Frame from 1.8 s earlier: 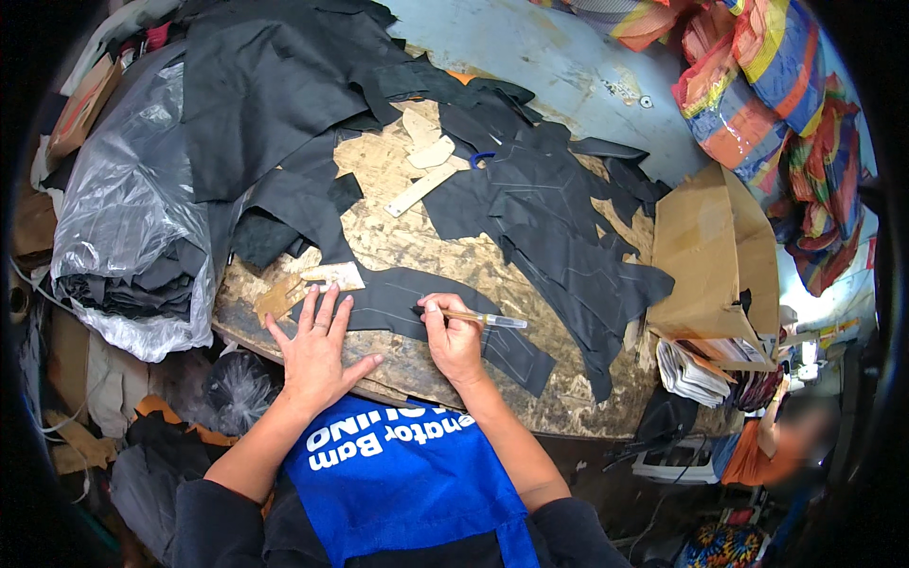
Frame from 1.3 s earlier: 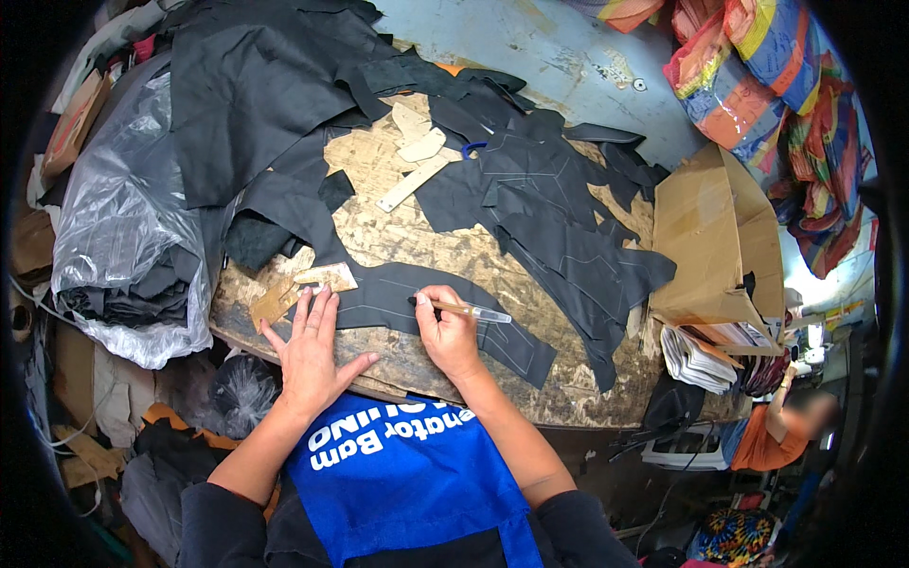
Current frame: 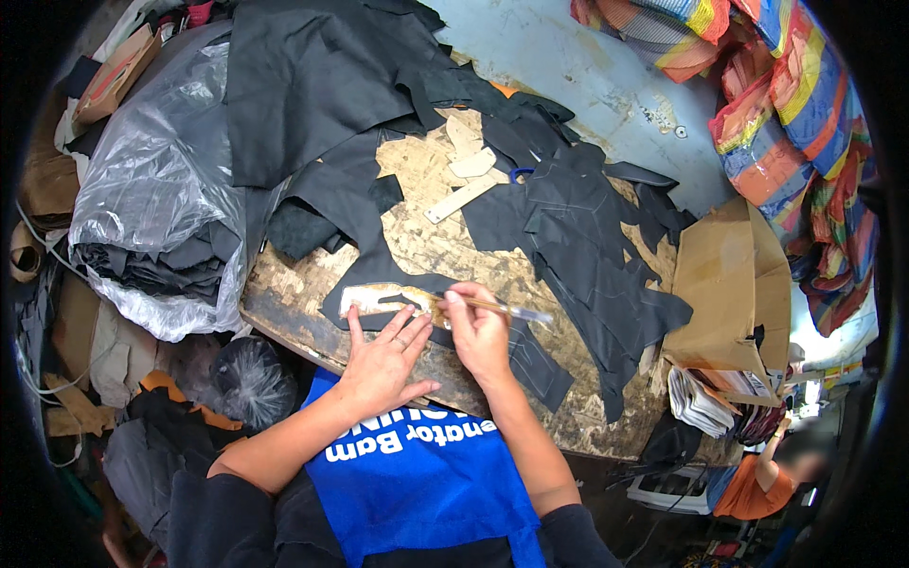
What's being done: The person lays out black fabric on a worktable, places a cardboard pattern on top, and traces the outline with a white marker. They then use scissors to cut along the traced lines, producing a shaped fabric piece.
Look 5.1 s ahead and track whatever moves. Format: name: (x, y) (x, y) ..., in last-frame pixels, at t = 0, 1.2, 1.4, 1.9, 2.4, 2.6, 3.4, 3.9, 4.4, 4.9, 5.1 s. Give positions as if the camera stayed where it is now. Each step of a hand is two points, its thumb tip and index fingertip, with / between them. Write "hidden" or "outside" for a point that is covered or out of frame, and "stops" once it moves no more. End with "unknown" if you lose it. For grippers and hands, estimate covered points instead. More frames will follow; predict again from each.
marking pen with clear cap: (500, 308) (445, 291) (451, 291) (527, 295) (498, 328) (487, 324) (498, 319) (499, 321) (589, 397) stops
slotted cardboard pattern: (393, 298) (383, 298) (384, 298) (394, 299) (300, 278) (299, 280) hidden hidden (297, 279) stops
left hand: (434, 385)/(425, 327) (435, 387)/(426, 326) (435, 385)/(427, 325) (434, 390)/(424, 324) (372, 353)/(335, 292) (371, 351)/(335, 291) unknown
right hand: (450, 294)/(449, 292) (419, 285)/(422, 285) (424, 288)/(427, 290) (474, 289)/(471, 294) (446, 314)/(452, 313) (443, 313)/(447, 313) (450, 307)/(454, 311) (456, 307)/(459, 310) (551, 373)/(550, 377) stops

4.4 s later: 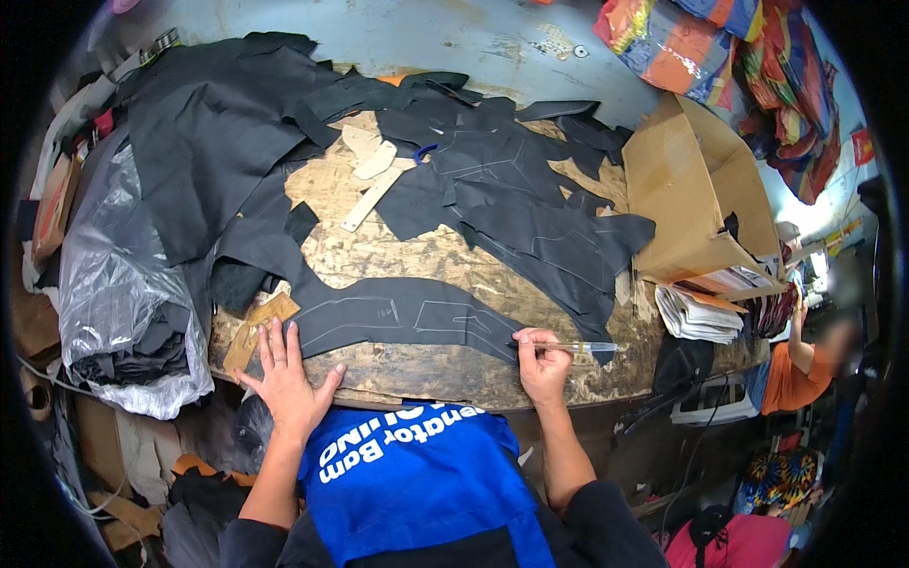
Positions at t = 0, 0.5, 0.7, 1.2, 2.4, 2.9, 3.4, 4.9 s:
marking pen with clear cap: (571, 346) (576, 351) (580, 349) (565, 385) (565, 350) (542, 299) (528, 253) (528, 253)
slotted cardboard pattern: (257, 327) (255, 326) (258, 324) (254, 327) (617, 333) stops
blue-handled scissors: (425, 152) (425, 152) (425, 152) (425, 152) (425, 152) (425, 152) (425, 152) (451, 85)
left hand: (338, 369)/(289, 327) (332, 370)/(285, 326) (320, 368)/(281, 327) (240, 345)/(228, 337) (308, 419)/(327, 433) (300, 430)/(304, 451) (282, 352)/(258, 338) (316, 334)/(285, 320)
right hand: (521, 335)/(522, 339) (518, 337)/(519, 340) (521, 336)/(519, 340) (515, 338)/(514, 326) (559, 315)/(567, 309) (542, 280)/(551, 266) (605, 248)/(614, 246) (433, 105)/(443, 110)

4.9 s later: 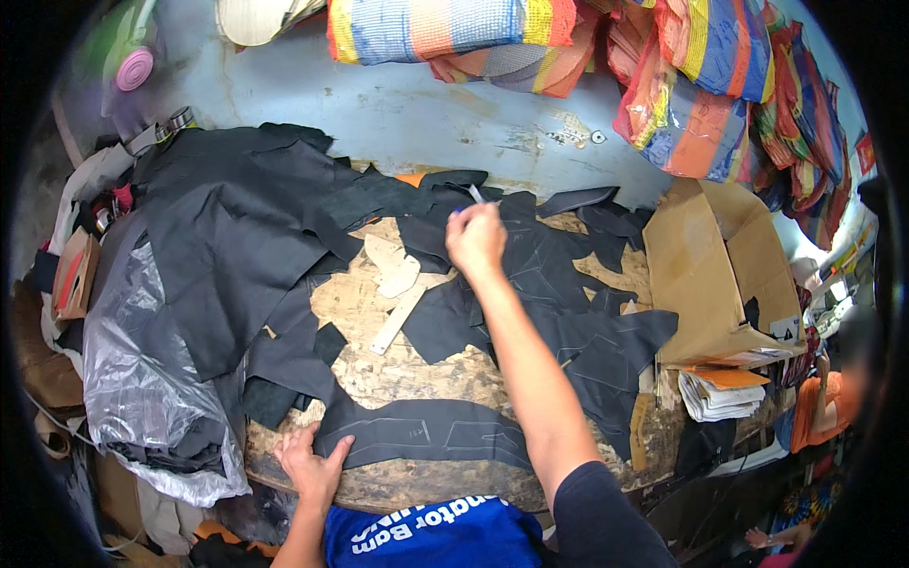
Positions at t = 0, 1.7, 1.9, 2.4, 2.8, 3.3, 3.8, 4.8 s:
marking pen with clear cap: (568, 361) (568, 361) (568, 361) (568, 361) (568, 361) (568, 361) (534, 381) (459, 419)
blue-handled scissors: (472, 203) (454, 433) (439, 432) (421, 434) (473, 400) (483, 441) (557, 456) (473, 417)
black fabric strip with traced outlines: (422, 429) (394, 423) (398, 441) (402, 449) (397, 449) (393, 458) (545, 343) (502, 253)
left hand: (348, 442)/(317, 428) (348, 409)/(335, 359) (358, 416)/(360, 337) (357, 412)/(365, 332) (313, 421)/(301, 358) (274, 455)/(267, 448) (536, 321)/(550, 282) (268, 353)/(260, 348)
right hand: (454, 216)/(464, 219) (463, 450)/(469, 410) (461, 444)/(445, 397) (428, 428)/(451, 408) (477, 399)/(506, 388) (469, 427)/(481, 418) (550, 387)/(548, 368) (460, 438)/(477, 407)

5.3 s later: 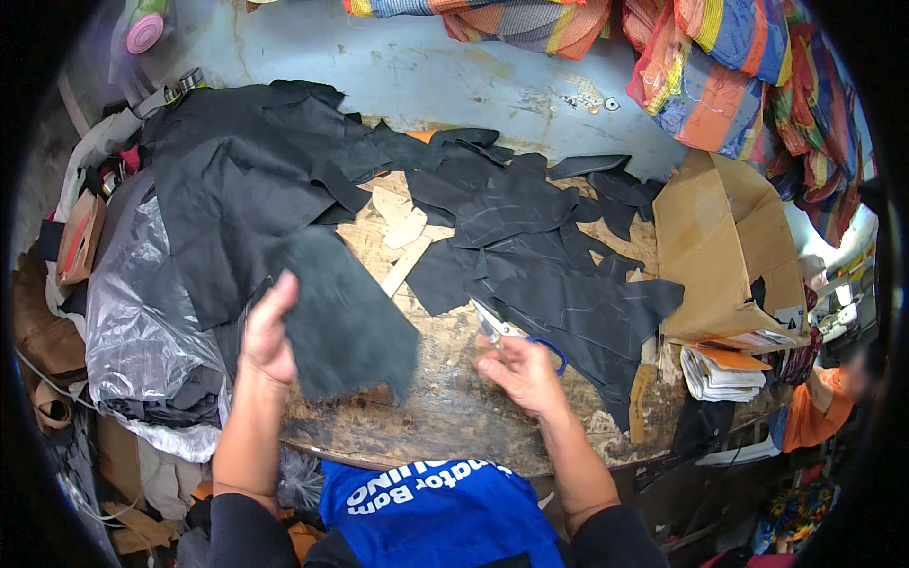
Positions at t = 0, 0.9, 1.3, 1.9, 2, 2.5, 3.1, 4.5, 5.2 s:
marking pen with clear cap: (497, 341) (594, 325) (595, 388) (543, 380) (512, 378) (485, 447) (539, 293) (529, 306) (505, 342)
rounded black fabric piece: (345, 319) (416, 324) (438, 379) (433, 388) (433, 388) hidden hidden hidden (444, 373)
angular black fabric piece: (303, 309) (303, 309) (303, 309) (273, 319) (260, 343) (373, 403) (436, 381) (421, 367) (314, 335)
left hand: (284, 277)/(323, 262) (305, 309)/(388, 298) (362, 378)/(352, 314) (239, 315)/(236, 296) (225, 319)/(236, 301) (245, 360)/(259, 363) (378, 356)/(415, 337) (303, 385)/(307, 362) (378, 401)/(364, 381)
right hand: (482, 361)/(479, 346) (538, 327)/(535, 341) (556, 402)/(554, 403) (525, 406)/(534, 380) (492, 410)/(493, 377) (463, 404)/(464, 383) (512, 329)/(460, 305) (486, 371)/(478, 345) (510, 367)/(513, 358)

